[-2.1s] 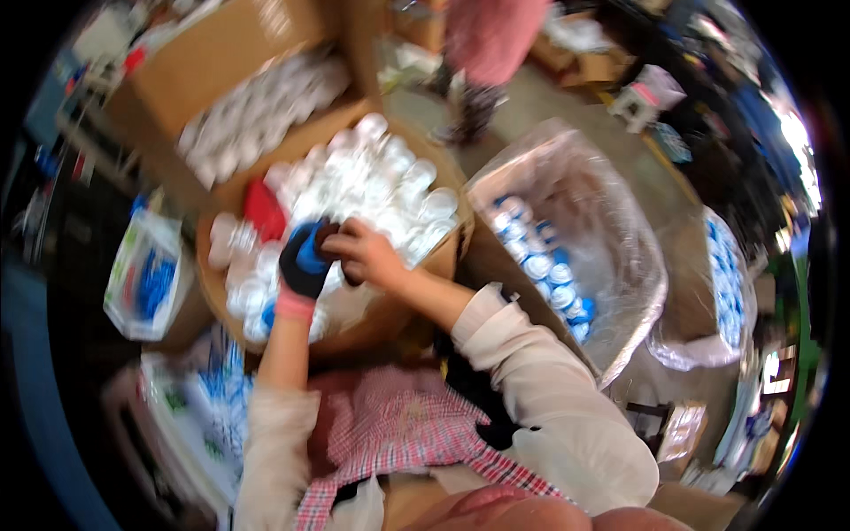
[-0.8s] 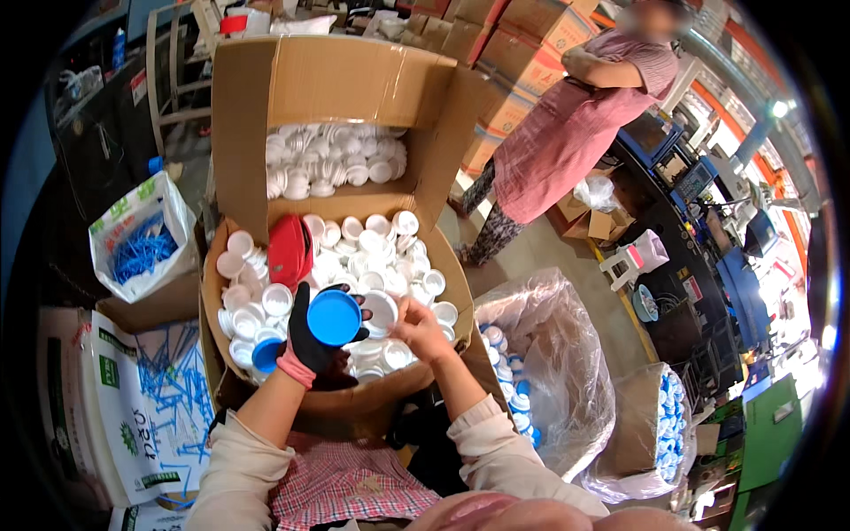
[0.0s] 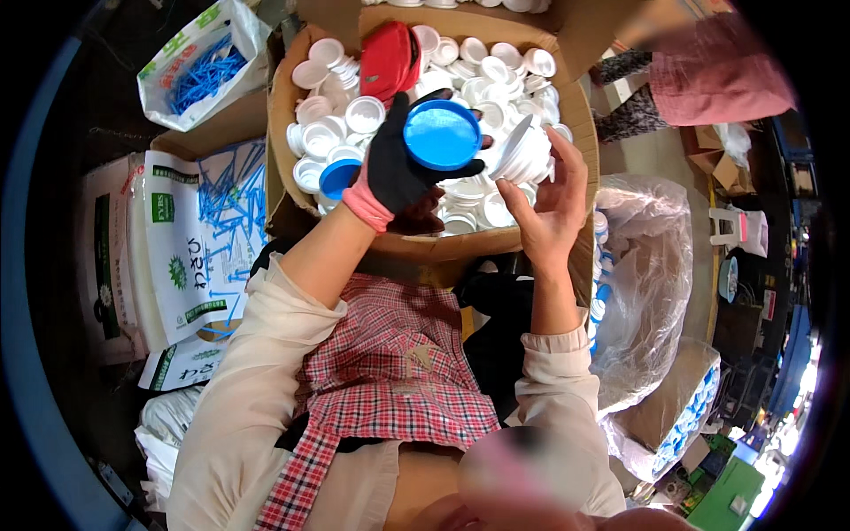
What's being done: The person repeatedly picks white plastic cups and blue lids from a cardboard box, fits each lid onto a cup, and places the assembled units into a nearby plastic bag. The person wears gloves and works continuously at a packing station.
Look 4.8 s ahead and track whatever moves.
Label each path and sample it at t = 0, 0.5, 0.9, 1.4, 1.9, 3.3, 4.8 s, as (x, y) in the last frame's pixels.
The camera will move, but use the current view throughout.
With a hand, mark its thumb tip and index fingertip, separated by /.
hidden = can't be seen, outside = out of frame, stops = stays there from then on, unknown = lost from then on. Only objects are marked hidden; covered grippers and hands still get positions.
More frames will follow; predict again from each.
blue plastic lid: (442, 134) (451, 137) (452, 137) (457, 149) (604, 297) hidden hidden
white plastic cup: (521, 151) (463, 153) (463, 154) (461, 160) (601, 297) hidden hidden
blue plastic lid: (340, 178) (340, 178) (340, 178) (340, 178) (318, 161) (379, 122) (435, 151)
white plastic cup: hidden hidden hidden hidden hidden (464, 127) (453, 162)
left hand: (402, 95)/(455, 94) (452, 139)/(464, 102) (460, 160)/(464, 115) (433, 159)/(442, 140) (323, 165)/(329, 138) (417, 164)/(395, 95) (415, 121)/(461, 113)
right hand: (493, 187)/(543, 130) (452, 186)/(481, 131) (450, 191)/(480, 133) (463, 192)/(485, 137) (597, 296)/(615, 293) (485, 154)/(488, 110) (444, 196)/(476, 140)

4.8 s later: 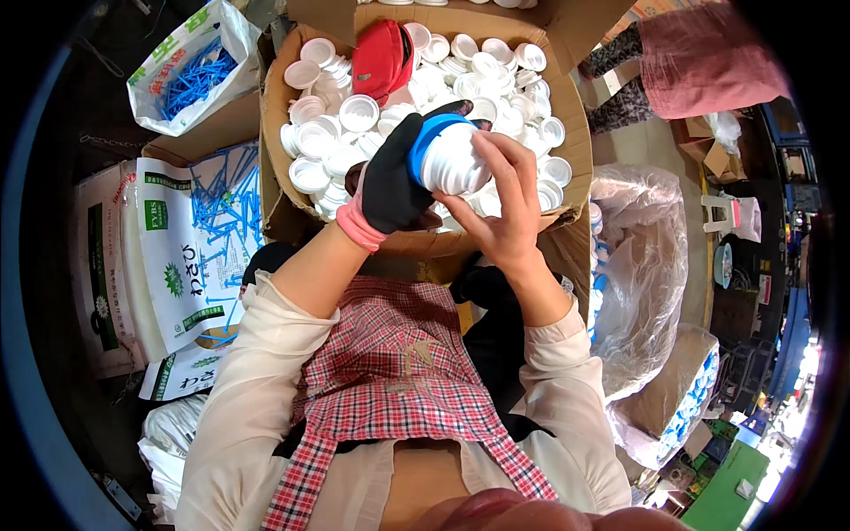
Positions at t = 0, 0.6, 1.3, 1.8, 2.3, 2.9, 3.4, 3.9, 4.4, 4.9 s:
blue plastic lid: (438, 149) (441, 147) (456, 153) (489, 142) (615, 208) (558, 354) hidden hidden hidden hidden
white plastic cup: (457, 159) (455, 160) (456, 166) (475, 147) (605, 211) (558, 354) (559, 334) hidden hidden hidden
white cup with blue lid: hidden hidden hidden hidden hidden (565, 296) (565, 296) (546, 237) (514, 241) (540, 274)
left hand: (417, 118)/(461, 111) (462, 180)/(457, 109) (448, 177)/(460, 131) (474, 161)/(470, 133) (418, 155)/(444, 137) (416, 142)/(423, 135) (432, 146)/(433, 142) (582, 237)/(596, 228) (550, 278)/(561, 241) (590, 286)/(600, 251)
right hand: (446, 193)/(479, 137) (441, 196)/(477, 140) (458, 186)/(470, 142) (472, 169)/(490, 122) (587, 223)/(613, 198) (554, 351)/(568, 344) (569, 297)/(587, 303) (575, 285)/(615, 245) (511, 292)/(566, 253) (577, 352)/(605, 286)

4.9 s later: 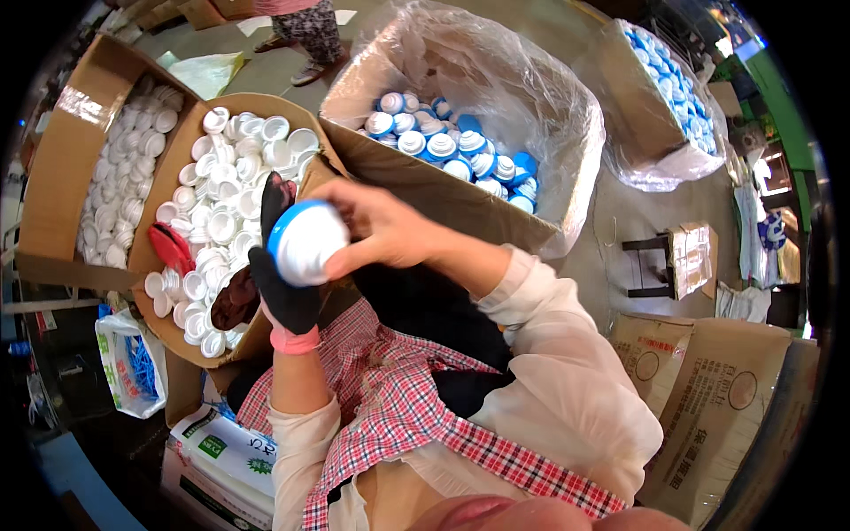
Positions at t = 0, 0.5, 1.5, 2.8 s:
white cup with blue lid: (308, 242) (517, 213) hidden hidden
white cup with blue lid: hidden hidden (433, 161) (412, 209)
left hand: (260, 242)/(269, 199) (245, 272)/(243, 260) (425, 186)/(401, 149) (433, 227)/(393, 175)
right hand: (333, 272)/(307, 199) (507, 209)/(524, 189) (449, 172)/(445, 115) (417, 256)/(417, 170)

